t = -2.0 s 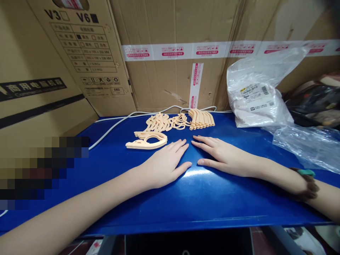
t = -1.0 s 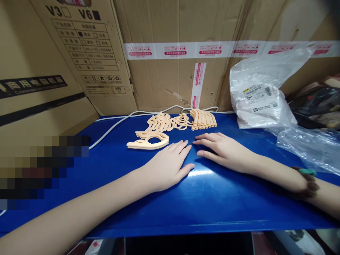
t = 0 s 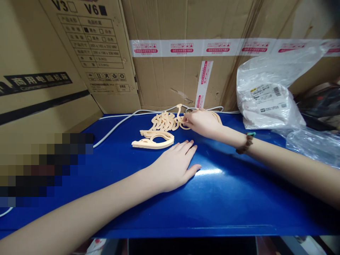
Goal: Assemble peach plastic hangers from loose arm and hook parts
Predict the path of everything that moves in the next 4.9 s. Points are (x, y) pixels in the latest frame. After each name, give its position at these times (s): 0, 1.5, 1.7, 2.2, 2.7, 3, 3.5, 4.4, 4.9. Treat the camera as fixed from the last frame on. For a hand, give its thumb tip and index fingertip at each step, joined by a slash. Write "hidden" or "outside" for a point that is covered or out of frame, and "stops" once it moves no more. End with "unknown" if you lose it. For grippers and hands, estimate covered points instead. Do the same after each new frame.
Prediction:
peach plastic hanger hook: (180, 113) (197, 151) (197, 151) (197, 152) (197, 152) (197, 152) (196, 151) (199, 159) (199, 156)
peach plastic hanger arm: hidden hidden hidden (220, 121) (223, 125) (226, 133) (226, 149) (214, 161) (214, 161)
peach plastic hanger arm: hidden hidden hidden (224, 121) (228, 125) (231, 133) (230, 147) (219, 160) (218, 159)
left hand: (201, 166)/(197, 146) (197, 159)/(201, 156) (198, 159)/(201, 156) (198, 160)/(201, 156) (199, 161)/(201, 156) (199, 161)/(201, 156) (198, 159)/(200, 155) (205, 151)/(207, 156) (202, 146)/(207, 144)
right hand: (186, 120)/(187, 122) (221, 125)/(220, 122) (218, 129)/(218, 123) (220, 131)/(226, 131) (220, 134)/(230, 138) (222, 130)/(231, 129) (226, 152)/(231, 150) (209, 151)/(203, 149) (211, 147)/(207, 150)

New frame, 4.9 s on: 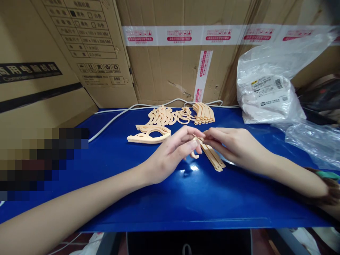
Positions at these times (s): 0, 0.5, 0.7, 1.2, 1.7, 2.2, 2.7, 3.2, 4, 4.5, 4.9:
peach plastic hanger hook: (194, 150) (203, 122) (203, 124) (208, 119) stops
peach plastic hanger arm: (210, 155) (204, 148) stops
peach plastic hanger arm: (215, 153) (210, 147) stops
left hand: (197, 140)/(203, 138) (205, 170)/(207, 149) (202, 163)/(203, 145) (157, 142)/(159, 118) (163, 139)/(154, 137) (170, 137)/(159, 138) (170, 137)/(161, 138) (170, 136)/(163, 137) (167, 135)/(160, 135) (164, 137)/(160, 135) (163, 137)/(159, 136)
right hand: (207, 141)/(204, 144) (205, 136)/(208, 141) stops

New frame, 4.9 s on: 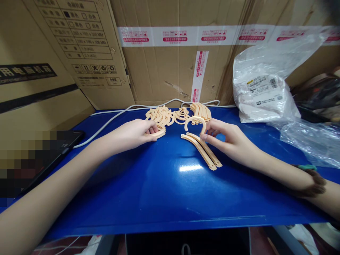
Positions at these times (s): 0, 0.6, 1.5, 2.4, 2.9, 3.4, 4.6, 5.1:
peach plastic hanger arm: (201, 149) (201, 149) (201, 149) (201, 149) (201, 149) (201, 149) (195, 152) (172, 165)
left hand: (160, 138)/(156, 137) (163, 136)/(158, 131) (143, 139)/(146, 108) (132, 140)/(137, 120) (133, 140)/(138, 120) (133, 140)/(138, 120) (196, 170)/(199, 148) (186, 152)/(184, 151)
right hand: (202, 136)/(203, 140) (201, 136)/(203, 140) (201, 135)/(203, 141) (201, 136)/(203, 141) (201, 136)/(203, 141) (200, 136)/(202, 142) (200, 135)/(202, 138) (196, 141)/(198, 146)

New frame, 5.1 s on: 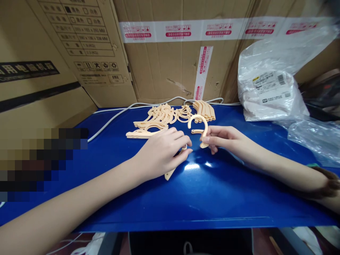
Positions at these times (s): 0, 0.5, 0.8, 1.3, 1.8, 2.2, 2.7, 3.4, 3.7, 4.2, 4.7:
peach plastic hanger arm: (176, 164) (178, 156) (180, 160) (177, 159) (176, 155) stops
left hand: (190, 151)/(188, 150) (191, 155)/(188, 138) (194, 163)/(192, 150) (193, 161)/(185, 148) (183, 155)/(191, 151) (183, 154)/(191, 153) (183, 155)/(191, 155) (189, 156)/(191, 154) (193, 151)/(185, 154) (194, 154)/(182, 158) (191, 155)/(182, 156)
right hand: (200, 140)/(203, 144) (202, 135)/(203, 142) (202, 137)/(199, 143) (202, 139)/(201, 142) (200, 139)/(200, 135) (201, 137)/(202, 133) (201, 136)/(203, 134) (202, 137)/(203, 131) (203, 136)/(203, 132) stops

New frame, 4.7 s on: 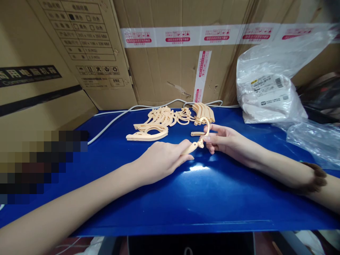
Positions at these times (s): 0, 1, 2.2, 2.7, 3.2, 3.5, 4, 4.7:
left hand: (191, 158)/(182, 159) (190, 154)/(186, 152) (190, 153)/(183, 157) (193, 156)/(186, 157) stops
right hand: (202, 139)/(204, 135) (202, 142)/(203, 137) (204, 141)/(197, 122) stops

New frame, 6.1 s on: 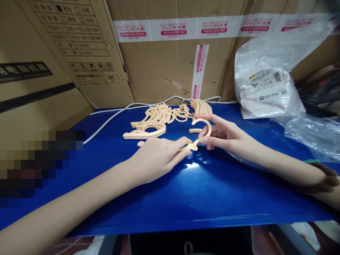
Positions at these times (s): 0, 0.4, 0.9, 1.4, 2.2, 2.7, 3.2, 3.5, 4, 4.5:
peach plastic hanger hook: (209, 127) (186, 123) (185, 122) (183, 123) (186, 126) (188, 129) (188, 128) (187, 127) (188, 127) (191, 129)
peach plastic hanger arm: (169, 149) (164, 158) (161, 159) (161, 160) (162, 161) (161, 163) (161, 164) (161, 165) (162, 163) (165, 158)
peach plastic hanger arm: (201, 131) (201, 131) (211, 134) (208, 139) (208, 149) (208, 149) stops
left hand: (188, 151)/(189, 148) (185, 142)/(183, 145) (185, 139)/(185, 140) (187, 138)/(185, 140) (187, 138)/(188, 144) (189, 142)/(190, 146) (188, 144)/(188, 147) (189, 144)/(186, 147) (189, 145)/(187, 147) (185, 144)/(190, 148)
right hand: (201, 137)/(194, 118) (213, 119)/(226, 131) (206, 133)/(206, 134) (201, 135)/(200, 139) (198, 152)/(204, 154) (198, 153)/(190, 144) (199, 156)/(188, 146) (199, 156)/(189, 150) (198, 155)/(195, 154) (198, 154)/(191, 148)

